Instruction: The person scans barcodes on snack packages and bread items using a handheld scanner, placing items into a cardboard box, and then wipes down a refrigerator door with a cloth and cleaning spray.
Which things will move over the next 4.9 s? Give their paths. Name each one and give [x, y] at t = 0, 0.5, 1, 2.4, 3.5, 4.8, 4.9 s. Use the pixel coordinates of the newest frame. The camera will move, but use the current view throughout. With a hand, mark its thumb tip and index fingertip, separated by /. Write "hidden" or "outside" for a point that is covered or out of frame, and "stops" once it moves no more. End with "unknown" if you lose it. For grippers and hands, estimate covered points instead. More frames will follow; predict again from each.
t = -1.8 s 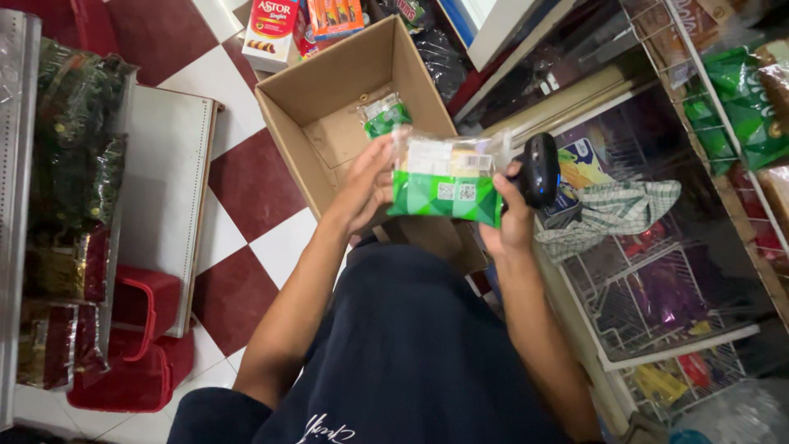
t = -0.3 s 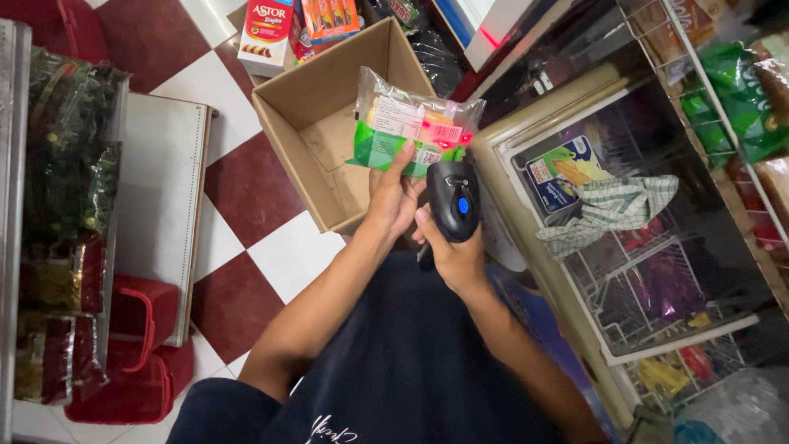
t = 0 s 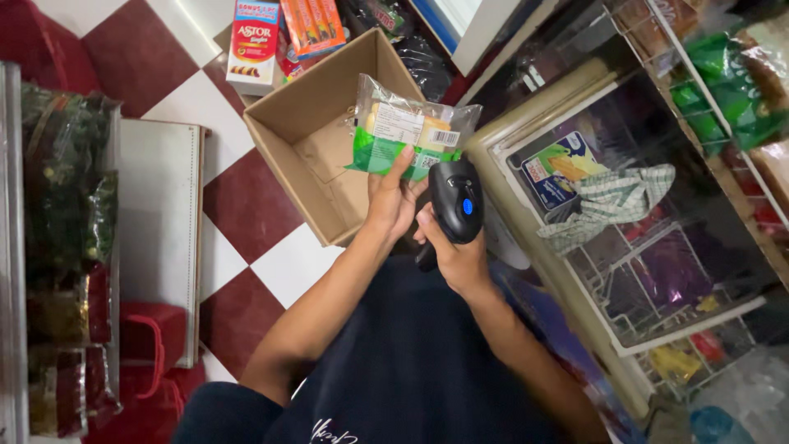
green Aoka bread packet: [409, 133] [469, 179] [535, 165] [706, 82] [716, 106] stops
black handheld barcode scanner: [455, 205] [558, 176] [603, 218] [756, 183] [666, 162] [395, 146] [394, 146]
left hand: [407, 152]/[408, 137] [467, 191]/[484, 169] [511, 185]/[512, 148] [698, 79]/[701, 48] [627, 109]/[632, 101] [379, 158]/[372, 156] [378, 156]/[376, 156]
right hand: [423, 217]/[426, 208] [541, 188]/[532, 179] [551, 205]/[577, 200] [708, 163]/[743, 156] [628, 149]/[648, 147] [404, 160]/[398, 131] [401, 160]/[397, 130]

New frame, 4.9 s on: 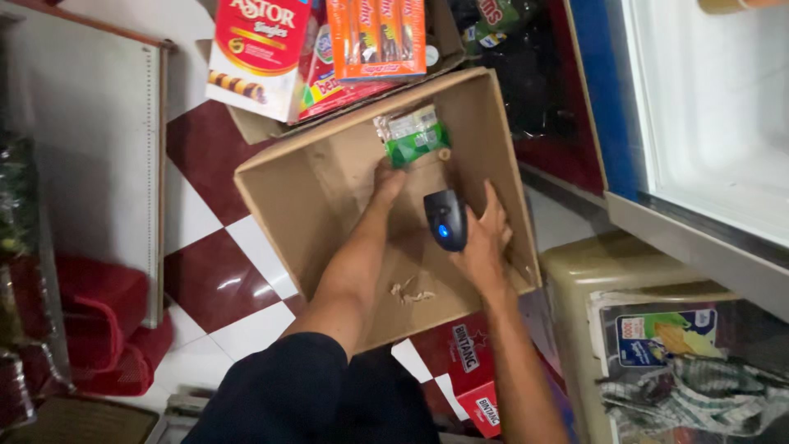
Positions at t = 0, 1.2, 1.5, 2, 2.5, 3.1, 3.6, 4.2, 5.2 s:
green Aoka bread packet: [413, 136] [445, 273] [493, 353] outside outside [560, 398] [622, 436] outside [617, 441]
black handheld barcode scanner: [445, 221] [543, 293] [603, 389] outside outside [669, 383] outside outside outside
green and white checkered cloth: [703, 397] [703, 397] [703, 397] [703, 397] [703, 397] [646, 408] outside outside outside
left hand: [407, 165]/[403, 159] [417, 306]/[416, 247] [487, 395]/[481, 331] outside outside [567, 432]/[565, 403] outside outside outside/[619, 431]
right hand: [450, 242]/[455, 202] [491, 305]/[512, 283] [540, 393]/[569, 369] outside outside [652, 397]/[678, 387] outside outside outside

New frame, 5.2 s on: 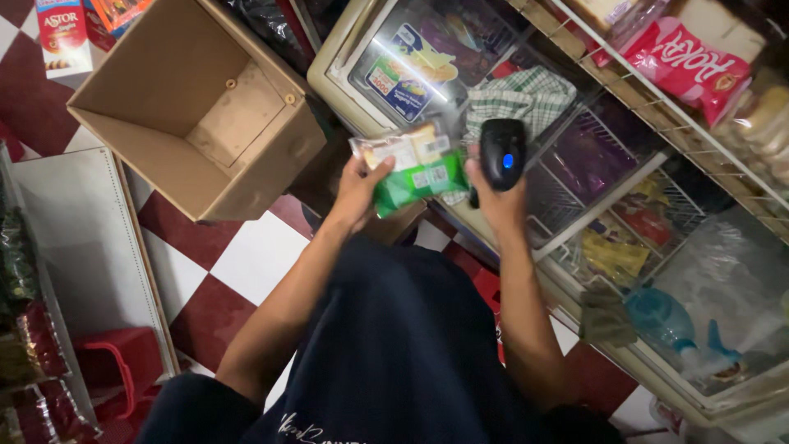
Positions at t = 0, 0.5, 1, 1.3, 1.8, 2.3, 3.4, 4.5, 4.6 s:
green Aoka bread packet: [413, 168] [420, 215] [420, 220] [420, 228] [405, 194] [408, 197] [411, 191] [457, 73] [454, 38]
black handheld barcode scanner: [502, 154] [481, 160] [479, 173] [481, 173] [459, 206] [455, 213] [451, 219] [541, 103] [544, 82]
left hand: [390, 160]/[389, 148] [401, 199]/[408, 176] [415, 216]/[422, 190] [415, 227]/[422, 197] [407, 198]/[404, 167] [411, 208]/[413, 171] [408, 199]/[396, 172] [392, 105]/[389, 76] [389, 69]/[387, 44]
right hand: [471, 165]/[486, 152] [449, 183]/[457, 165] [451, 200]/[461, 184] [454, 199]/[463, 183] [443, 233]/[454, 217] [441, 244]/[451, 220] [440, 249]/[449, 238] [496, 112]/[510, 89] [504, 95]/[519, 72]

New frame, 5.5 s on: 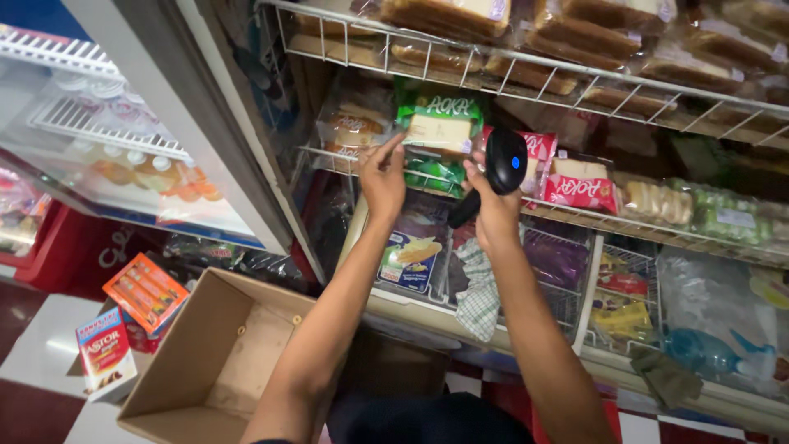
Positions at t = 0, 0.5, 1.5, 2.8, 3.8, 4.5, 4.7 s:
black handheld barcode scanner: [502, 163] [488, 148] [510, 290] [423, 253] [448, 261] stops
green and white checkered cloth: [476, 290] [476, 290] [486, 274] [417, 246] [430, 263] stops
blue spray bottle: [709, 355] [709, 355] [709, 355] [709, 355] [730, 353] [600, 345] outside
olive green cleaning cloth: [666, 375] [666, 375] [666, 375] [666, 375] [701, 379] [638, 376] [559, 412]
left hand: [400, 149]/[398, 139] [403, 138]/[399, 118] [484, 303]/[476, 276] [434, 309]/[428, 287] [741, 390]/[734, 328] [616, 329]/[605, 312] outside/[496, 434]
right hand: [471, 174]/[484, 153] [457, 160]/[467, 154] [495, 299]/[496, 304] [434, 280]/[441, 243] [663, 394]/[686, 377] [656, 370]/[646, 360] [580, 392]/[569, 381]

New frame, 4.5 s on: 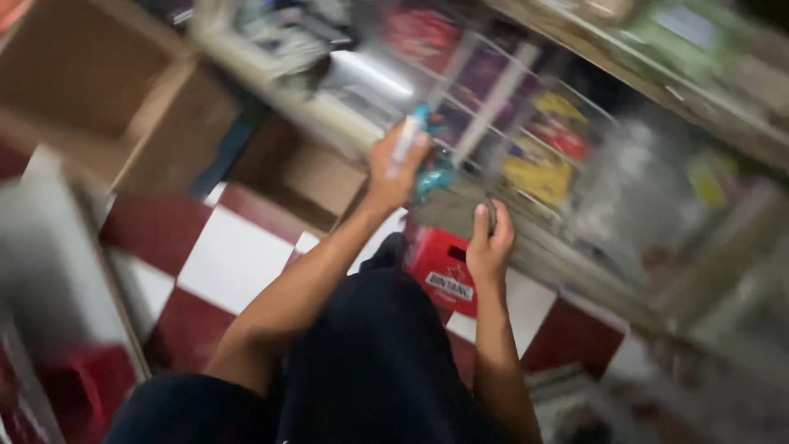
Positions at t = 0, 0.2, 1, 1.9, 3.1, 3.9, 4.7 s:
blue spray bottle: [422, 160] [236, 241] outside outside outside outside outside
olive green cleaning cloth: [462, 210] [344, 210] outside outside outside outside outside
left hand: [425, 136]/[431, 118] [215, 213]/[223, 190] outside outside outside outside outside
right hand: [483, 209]/[486, 200] [370, 196]/[371, 186] outside outside outside outside outside

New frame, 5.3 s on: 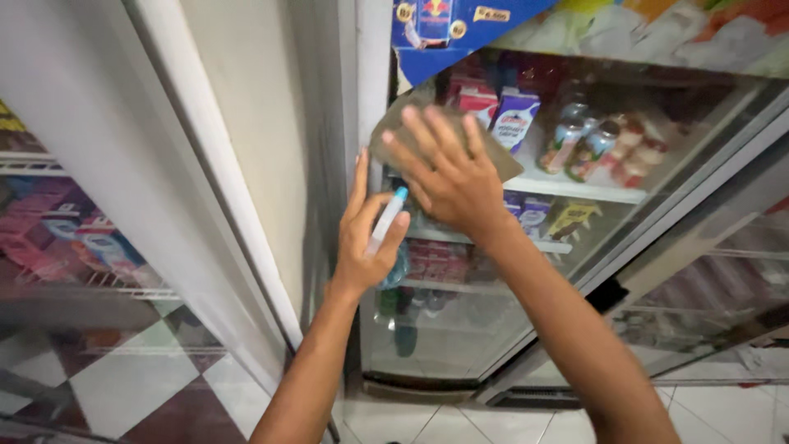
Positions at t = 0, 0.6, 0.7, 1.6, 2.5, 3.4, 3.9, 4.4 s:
blue spray bottle: [391, 249] [411, 255] [412, 256] [479, 238] [507, 245] [498, 252] [412, 253] [386, 272]
olive green cleaning cloth: [441, 142] [554, 50] [603, 30] [721, 39] [676, 85] [766, 88] [519, 71] [493, 75]
left hand: [405, 214]/[398, 199] [444, 211]/[438, 193] [445, 209]/[439, 192] [538, 198]/[530, 178] [563, 209]/[558, 191] [541, 218]/[534, 202] [419, 217]/[419, 203] [391, 221]/[396, 208]
right hand: [407, 173]/[387, 135] [502, 106]/[499, 50] [546, 65]/outside [663, 75]/[717, 7] [639, 107]/[714, 53] [710, 88]/outside [468, 104]/[507, 41] [453, 107]/[462, 47]

